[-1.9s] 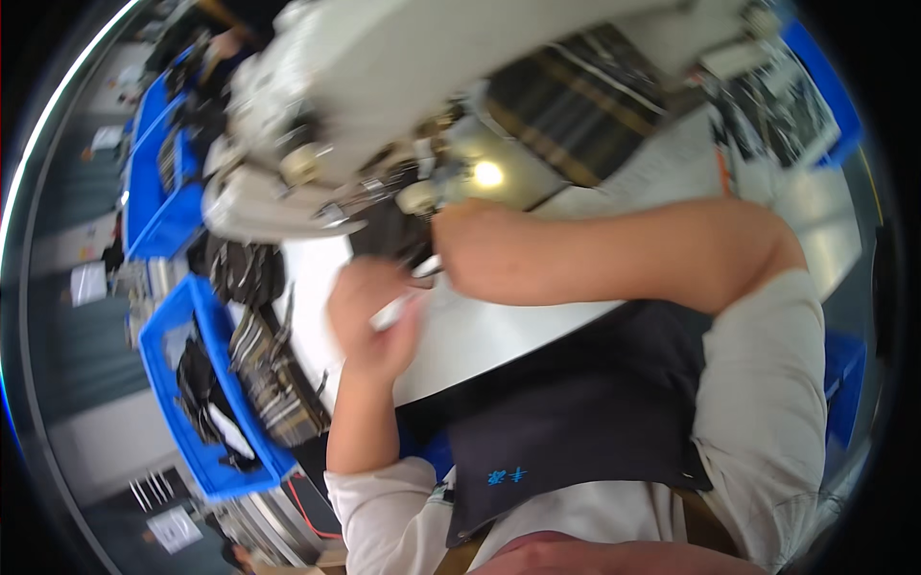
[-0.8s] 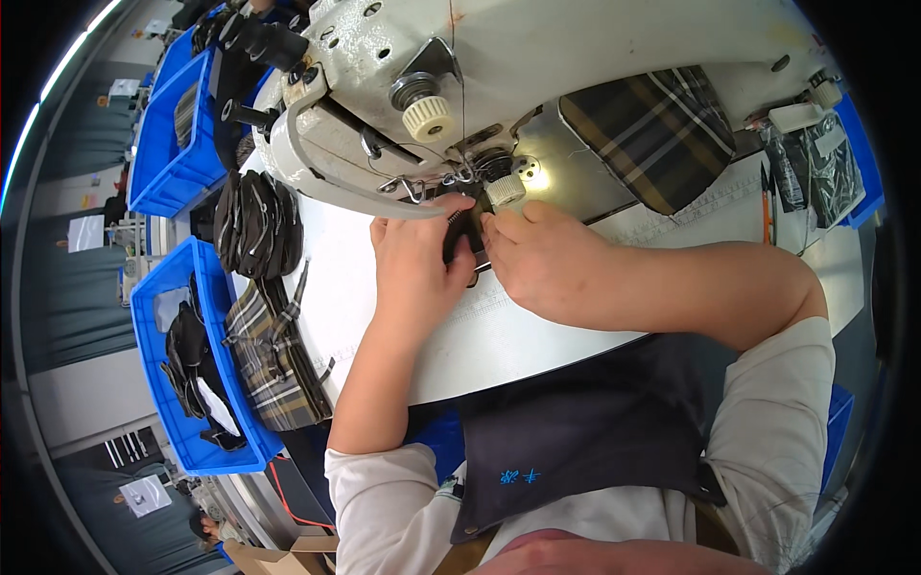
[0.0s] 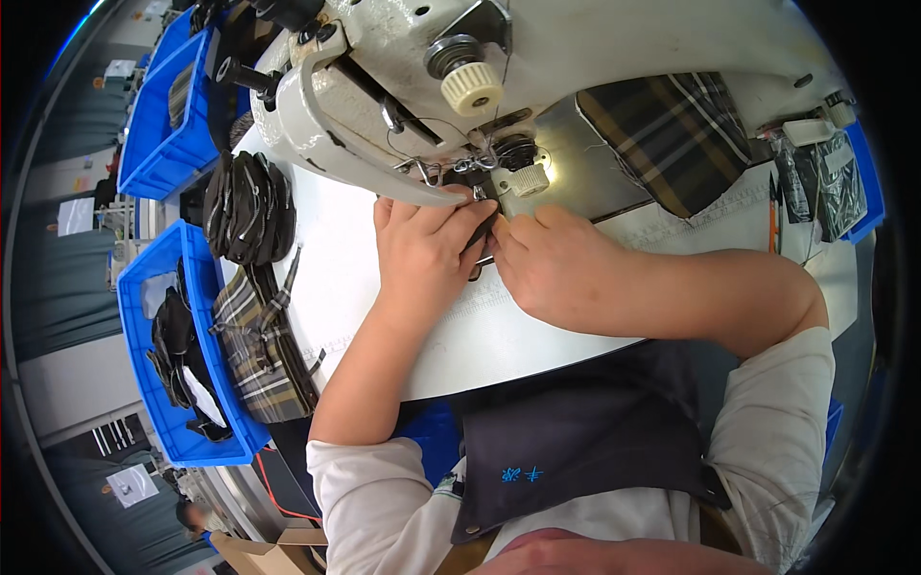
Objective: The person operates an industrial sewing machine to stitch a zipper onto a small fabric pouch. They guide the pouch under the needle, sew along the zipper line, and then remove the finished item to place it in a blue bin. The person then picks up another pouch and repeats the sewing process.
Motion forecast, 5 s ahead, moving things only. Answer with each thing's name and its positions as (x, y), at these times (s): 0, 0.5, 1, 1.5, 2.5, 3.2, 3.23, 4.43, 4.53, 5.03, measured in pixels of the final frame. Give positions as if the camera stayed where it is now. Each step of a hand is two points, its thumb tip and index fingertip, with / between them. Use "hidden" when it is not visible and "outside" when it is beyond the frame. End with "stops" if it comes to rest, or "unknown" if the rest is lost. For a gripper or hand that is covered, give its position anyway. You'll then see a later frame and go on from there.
dark zippered pouch with white backing: (446, 213) (436, 207) (433, 190) (424, 187) (419, 183) (411, 185) stops
left hand: (478, 229)/(485, 204) (477, 244)/(491, 215) (491, 236)/(493, 212) (473, 217)/(482, 192) (466, 217)/(489, 194) (473, 222)/(486, 182) (472, 225)/(485, 185) (472, 208)/(482, 184) (467, 210)/(479, 185) (465, 223)/(477, 186)
right hand: (537, 273)/(524, 253) (535, 275)/(525, 259) (539, 269)/(516, 244) (525, 260)/(499, 233) (526, 259)/(509, 238) (526, 254)/(499, 230) (525, 255)/(500, 231) (526, 245)/(515, 229) stops

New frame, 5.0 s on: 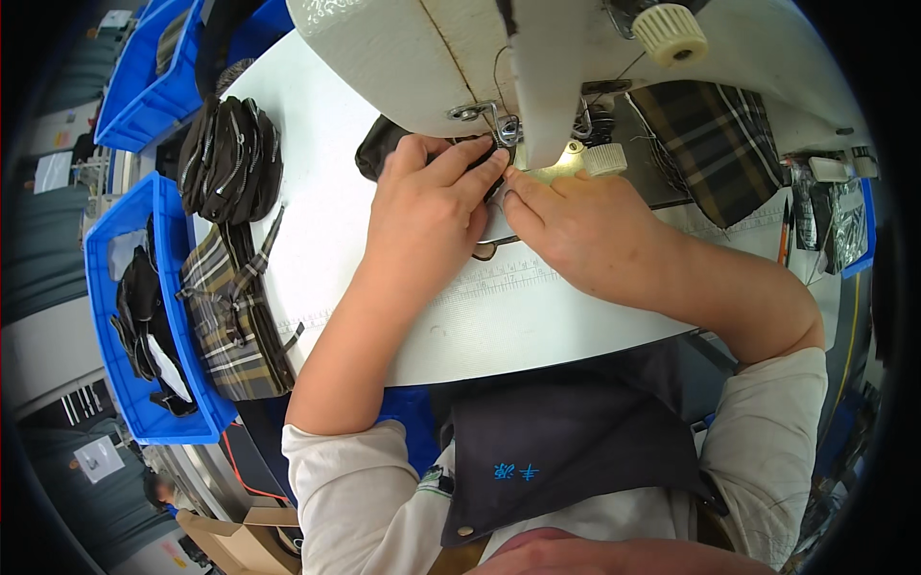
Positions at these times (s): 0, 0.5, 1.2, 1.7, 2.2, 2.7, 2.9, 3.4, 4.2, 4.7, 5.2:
dark zippered pouch with white backing: (422, 154) (426, 163) (430, 175) (429, 177) (437, 190) (445, 191) (450, 190) (447, 192) (437, 182) (437, 183) (431, 173)
left hand: (478, 196)/(499, 158) (478, 190)/(505, 162) (500, 206)/(506, 157) (465, 209)/(489, 181) (469, 226)/(476, 188) (483, 184)/(494, 168) (493, 203)/(508, 188) (500, 220)/(517, 196) (504, 202)/(513, 180) (506, 206)/(515, 185) (503, 186)/(505, 166)
right hand: (543, 227)/(535, 203) (548, 229)/(535, 201) (551, 223)/(536, 200) (536, 246)/(518, 226) (533, 257)/(523, 237) (535, 261)/(537, 248) (545, 272)/(542, 252) (553, 276)/(548, 253) (546, 264)/(547, 251) (546, 267)/(548, 255) (548, 261)/(545, 245)

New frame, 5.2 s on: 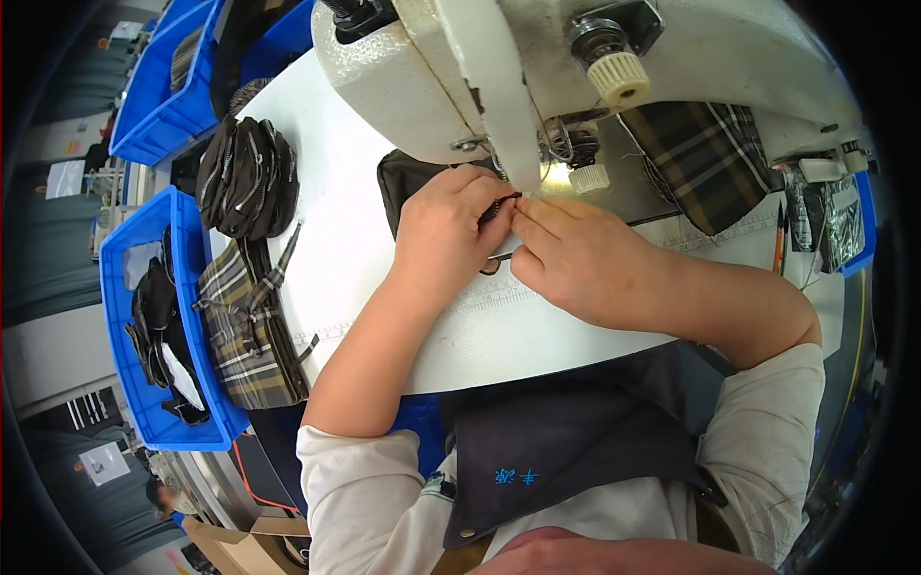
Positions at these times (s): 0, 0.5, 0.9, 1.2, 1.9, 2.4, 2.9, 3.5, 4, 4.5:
left hand: (505, 205)/(507, 187) (507, 207)/(507, 190) (503, 202)/(507, 180) (497, 197)/(505, 173) (488, 200)/(482, 173) (486, 201)/(491, 184) (490, 206)/(495, 189) (491, 204)/(501, 187) (500, 210)/(511, 185) (502, 206)/(503, 179)
right hand: (549, 274)/(545, 259) (554, 274)/(553, 261) (557, 266)/(557, 255) (553, 250)/(545, 237) (547, 247)/(537, 226) (548, 253)/(536, 232) (550, 261)/(544, 243) (541, 265)/(539, 248) (547, 251)/(538, 233) (549, 243)/(540, 223)

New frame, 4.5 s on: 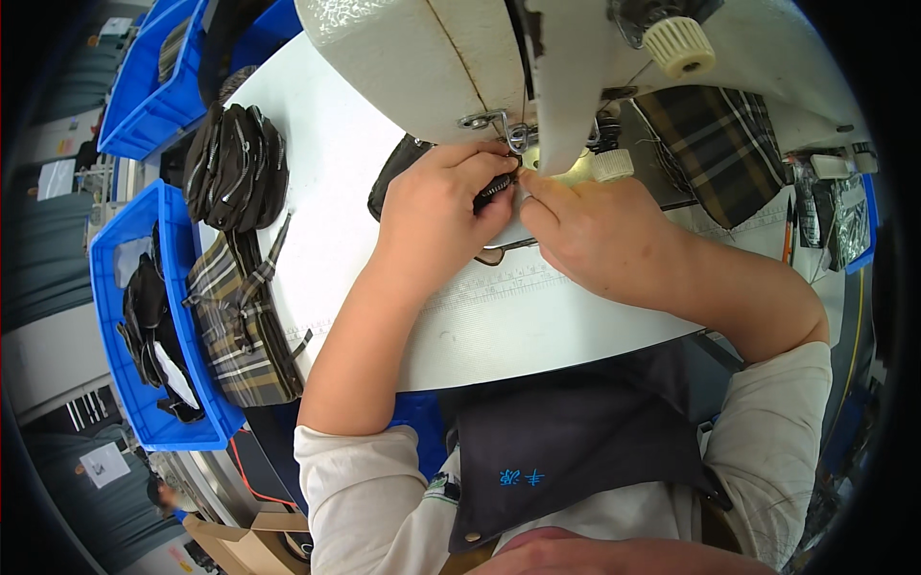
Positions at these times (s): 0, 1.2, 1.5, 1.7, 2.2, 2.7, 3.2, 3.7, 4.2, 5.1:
dark zippered pouch with white backing: (435, 174) (442, 189) (446, 193) (447, 196) (465, 208) (470, 212) (480, 220) (473, 222) (473, 215) (460, 184)
left hand: (504, 192)/(506, 163) (503, 204)/(514, 160) (502, 204)/(514, 155) (504, 198)/(510, 152) (489, 167)/(483, 156) (486, 169)/(466, 142) (472, 186)/(498, 173) (470, 181)/(496, 171) (505, 234)/(517, 201) (495, 197)/(512, 157)
right hand: (555, 231)/(546, 211) (553, 225)/(549, 207) (556, 222)/(552, 209) (557, 223)/(552, 209) (540, 238)/(512, 218) (535, 245)/(524, 237) (536, 253)/(539, 249) (530, 234)/(516, 217) (550, 251)/(541, 234) (556, 227)/(530, 193)

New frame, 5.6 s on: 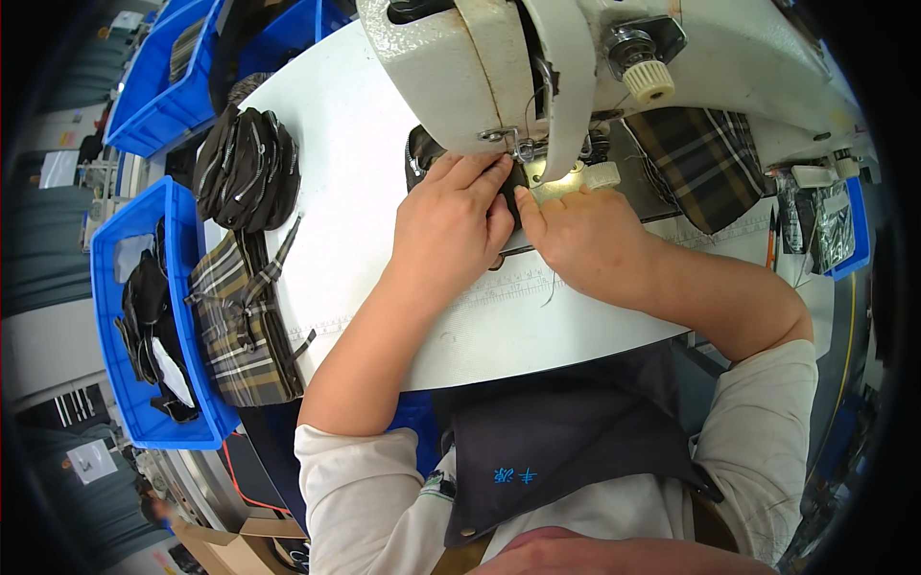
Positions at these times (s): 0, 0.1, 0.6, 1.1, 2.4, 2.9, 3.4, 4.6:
dark zippered pouch with white backing: (463, 181) (463, 177) (459, 171) (433, 268) (137, 351) stops
dark zippered pouch: (230, 162) (230, 162) (230, 162) (230, 162) (230, 162) (230, 162) (238, 147) (450, 238)
plaid fabric panel: (696, 162) (696, 162) (696, 162) (696, 162) (696, 162) (696, 162) (696, 162) (718, 139)
left hand: (495, 199)/(500, 164) (496, 198)/(502, 163) (488, 209)/(501, 172) (488, 338)/(476, 273) (159, 361)/(173, 324) (193, 205)/(204, 187) (248, 151)/(237, 146) (394, 282)/(403, 256)
right hand: (549, 230)/(523, 192) (548, 228)/(523, 191) (554, 231)/(521, 200) (533, 289)/(504, 264) (545, 276)/(535, 261) (554, 274)/(544, 256) (567, 272)/(549, 257) (632, 180)/(643, 150)

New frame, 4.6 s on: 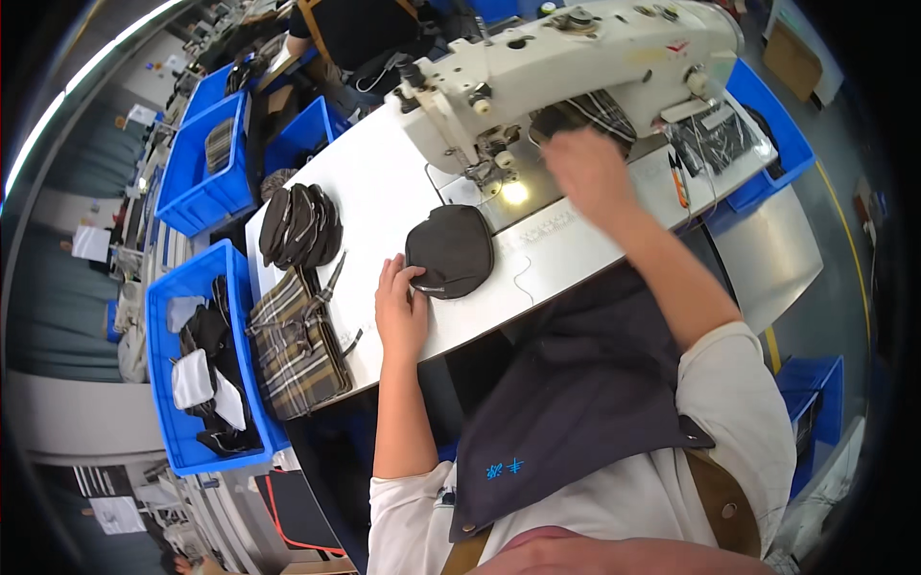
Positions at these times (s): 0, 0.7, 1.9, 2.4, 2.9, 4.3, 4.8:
dark zippered pouch: (449, 252) (430, 249) (488, 337) (528, 334) (486, 314) (434, 302) (463, 273)
plaid fabric panel: (583, 124) (529, 214) (471, 258) stops
left hand: (415, 293)/(419, 271) (390, 293)/(390, 268) (483, 339)/(483, 336) (493, 351)/(492, 353) (415, 325)/(428, 305) (387, 272)/(399, 281) (463, 222)/(466, 223)
right hand: (547, 174)/(548, 153) (527, 260)/(521, 222) (488, 329)/(489, 332) (515, 301)/(522, 305) (523, 321)/(500, 319) (504, 259)/(483, 234) (511, 259)/(497, 240)

